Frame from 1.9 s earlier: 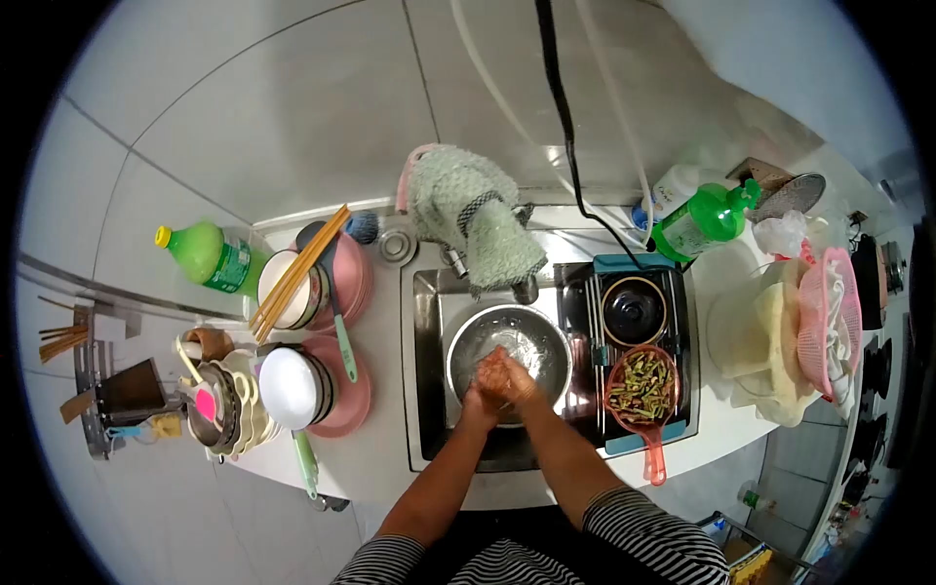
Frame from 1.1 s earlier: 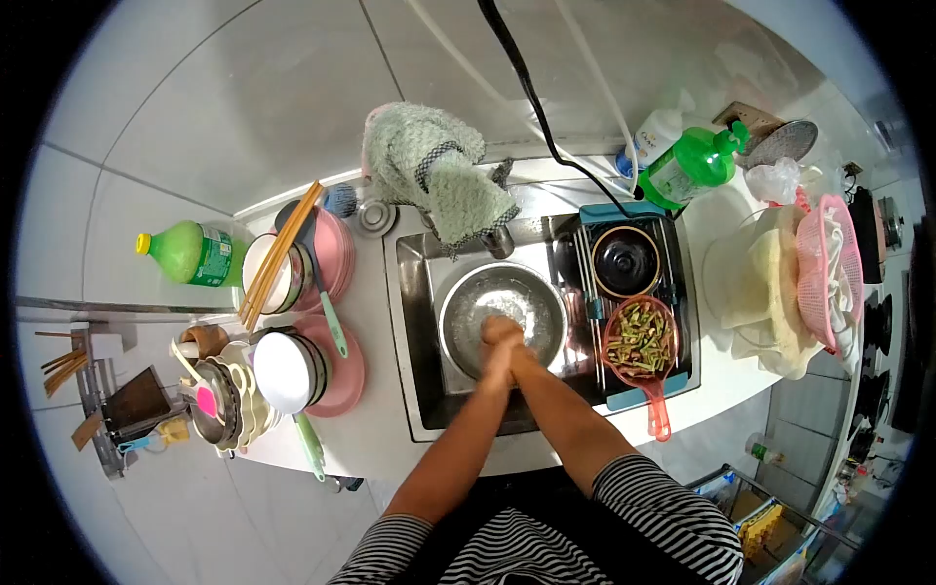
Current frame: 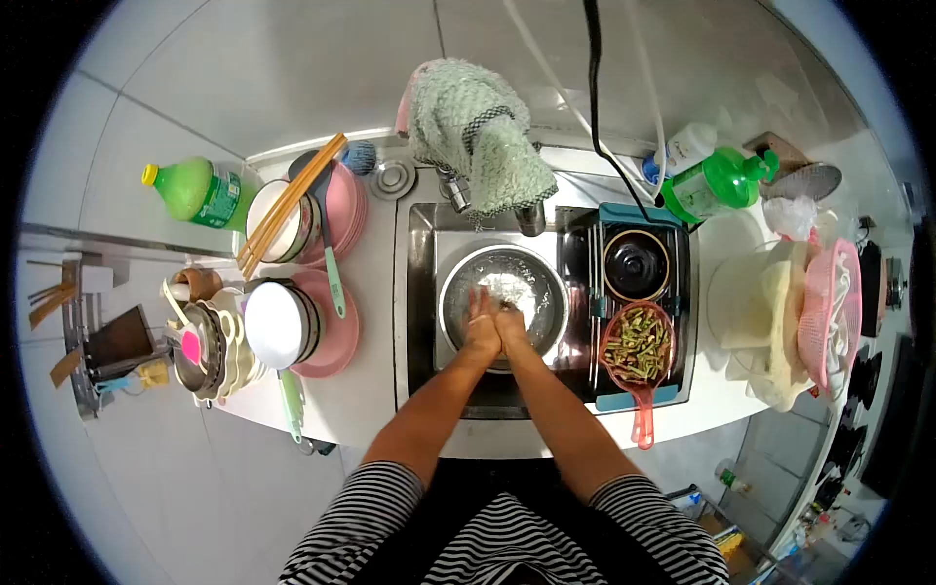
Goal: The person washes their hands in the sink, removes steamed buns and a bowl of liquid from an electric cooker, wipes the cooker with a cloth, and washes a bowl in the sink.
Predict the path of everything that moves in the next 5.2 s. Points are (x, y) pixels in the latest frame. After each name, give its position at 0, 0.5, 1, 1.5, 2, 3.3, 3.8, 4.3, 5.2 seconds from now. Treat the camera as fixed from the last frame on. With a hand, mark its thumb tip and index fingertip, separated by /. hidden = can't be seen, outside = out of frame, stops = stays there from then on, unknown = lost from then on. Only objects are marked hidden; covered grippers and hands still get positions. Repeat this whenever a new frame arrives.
left hand: (502, 318)/(498, 303) (511, 339)/(512, 326) (513, 337)/(516, 328) (485, 294)/(506, 305) (470, 305)/(491, 313) (493, 265)/(512, 261) (501, 235)/(513, 236) (481, 243)/(526, 237) (510, 229)/(505, 233)
right hand: (495, 303)/(500, 303) (469, 328)/(460, 327) (508, 293)/(498, 298) (483, 295)/(476, 309) (509, 284)/(500, 294) (496, 192)/(497, 182) (495, 201)/(500, 204) (484, 225)/(479, 238) (483, 292)/(498, 262)

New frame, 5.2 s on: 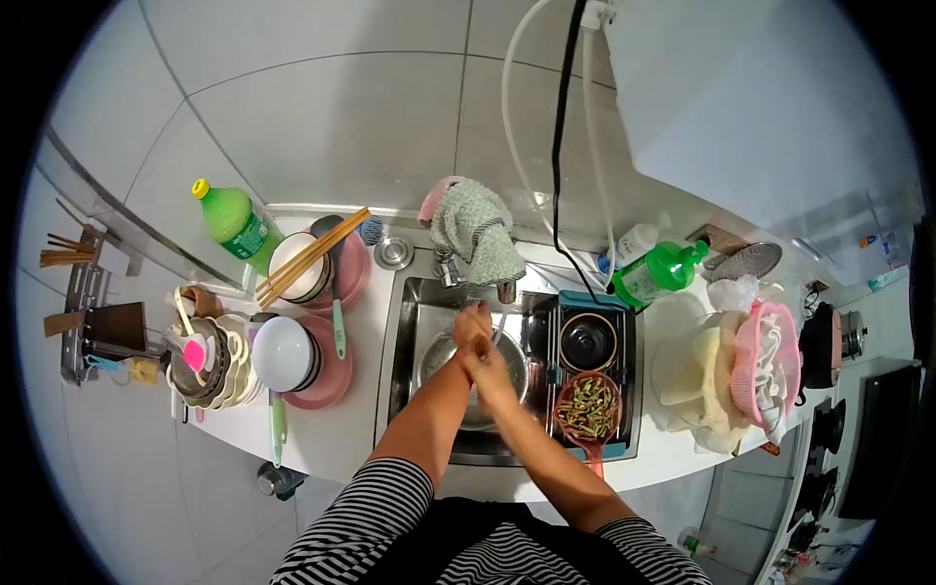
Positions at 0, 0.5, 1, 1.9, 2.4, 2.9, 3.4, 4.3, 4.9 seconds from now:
left hand: (485, 307)/(480, 310) (497, 332)/(495, 325) (462, 305)/(472, 317) (475, 352)/(476, 355) (485, 379)/(508, 366) (459, 388)/(460, 383) (499, 444)/(503, 412) (451, 417)/(448, 398) (459, 428)/(464, 395)
right hand: (463, 350)/(475, 330) (486, 316)/(480, 322) (492, 333)/(473, 331) (485, 363)/(486, 358) (497, 374)/(492, 359) (478, 403)/(487, 386) (499, 437)/(511, 407) (471, 412)/(472, 401) (476, 416)/(477, 396)

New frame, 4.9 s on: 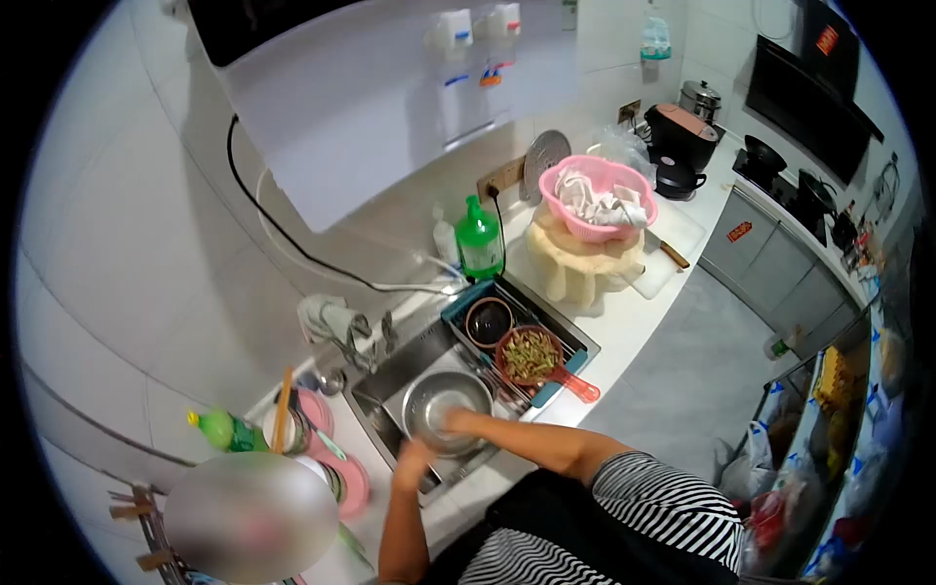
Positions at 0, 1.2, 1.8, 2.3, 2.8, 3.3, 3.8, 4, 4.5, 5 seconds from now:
white cloth: (600, 202) (606, 200) (586, 145) (726, 202) (709, 174) (722, 145) (719, 161) (707, 149) (729, 160) (689, 153)
left hand: (434, 435)/(422, 416) (637, 219)/(608, 191) (611, 117)/(604, 120) (765, 209)/(758, 192) (766, 113)/(765, 107) (758, 104)/(760, 108) (752, 107)/(755, 106) (752, 122)/(746, 124) (669, 148)/(667, 147) (709, 153)/(706, 154)
right hand: (427, 415)/(421, 406) (715, 384)/(707, 387) (772, 290)/(762, 291) (752, 187)/(738, 190) (727, 159)/(723, 159) (733, 133)/(733, 131) (731, 137)/(727, 139) (729, 126)/(723, 126) (756, 169)/(748, 156) (699, 147)/(694, 142)

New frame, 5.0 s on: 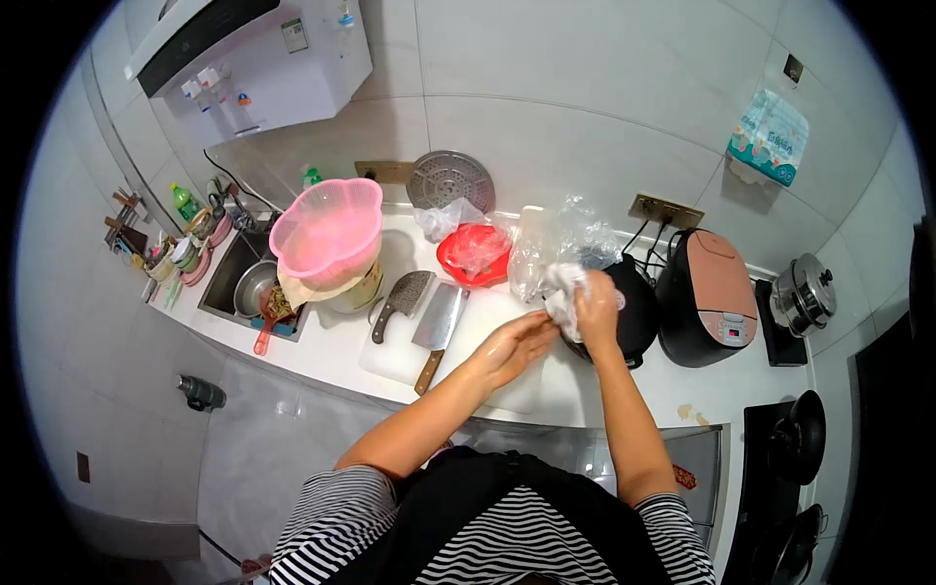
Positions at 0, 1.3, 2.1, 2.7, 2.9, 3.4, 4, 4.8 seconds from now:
white cloth: (572, 297) (524, 304) (458, 310) (483, 278) (422, 275) (319, 234) (324, 226) (324, 226)
left hand: (537, 312)/(552, 313) (499, 287)/(535, 278) (412, 288)/(440, 280) (422, 301)/(414, 253) (396, 287)/(389, 241) (311, 233)/(301, 199) (496, 351)/(514, 320) (633, 413)/(632, 388)
right hand: (571, 297)/(575, 284) (511, 304)/(528, 259) (418, 287)/(374, 267) (459, 297)/(466, 262) (401, 326)/(411, 269) (477, 364)/(486, 346) (645, 399)/(654, 386) (739, 334)/(741, 315)

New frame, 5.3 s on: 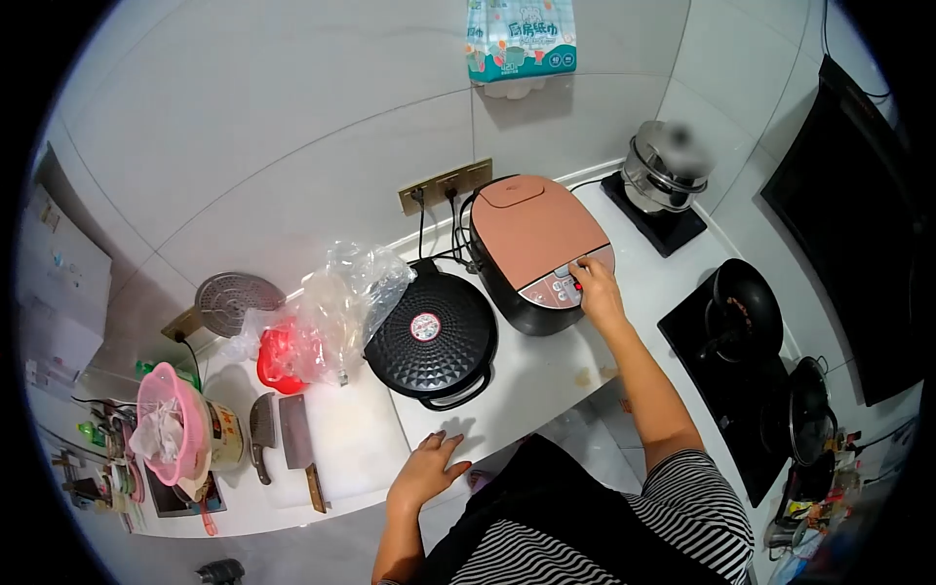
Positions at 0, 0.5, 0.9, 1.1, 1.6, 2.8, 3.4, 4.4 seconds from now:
white steamer tray with buns: hidden hidden (535, 226) (535, 226) (535, 226) (528, 230) (531, 230) (504, 240)
left hand: (470, 465)/(460, 436) (481, 427)/(471, 400) (501, 406)/(491, 378) (496, 408)/(488, 379) (496, 417)/(485, 388) (501, 410)/(487, 383) (529, 391)/(517, 365) (460, 279)/(463, 284)
right hand: (586, 281)/(576, 266) (587, 285)/(576, 269) (588, 286)/(575, 270) (588, 286)/(575, 270) (586, 281)/(575, 264) (581, 248)/(575, 242) (575, 250)/(572, 245) (567, 258)/(560, 248)

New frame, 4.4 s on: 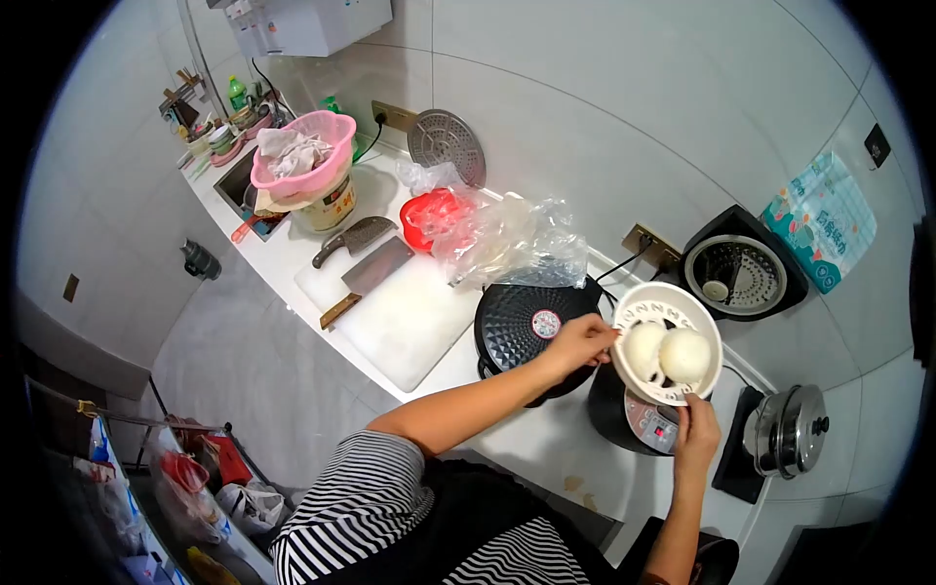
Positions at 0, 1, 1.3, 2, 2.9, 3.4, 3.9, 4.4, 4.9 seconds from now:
white steamer tray with buns: (665, 345) (390, 308) stops
left hand: (615, 332)/(611, 337) (350, 324)/(343, 326) (344, 319)/(341, 321) (487, 328)/(488, 325) (569, 413)/(579, 398) (571, 423)/(579, 409) (560, 428)/(559, 423) (584, 434)/(590, 418) (621, 434)/(614, 431)
right hand: (683, 409)/(688, 397) (416, 375)/(416, 353) (461, 408)/(459, 397) (589, 451)/(594, 454) (629, 463)/(630, 469) (623, 464)/(622, 468) (598, 461)/(599, 463) (605, 465)/(607, 467) (607, 472)/(607, 474)

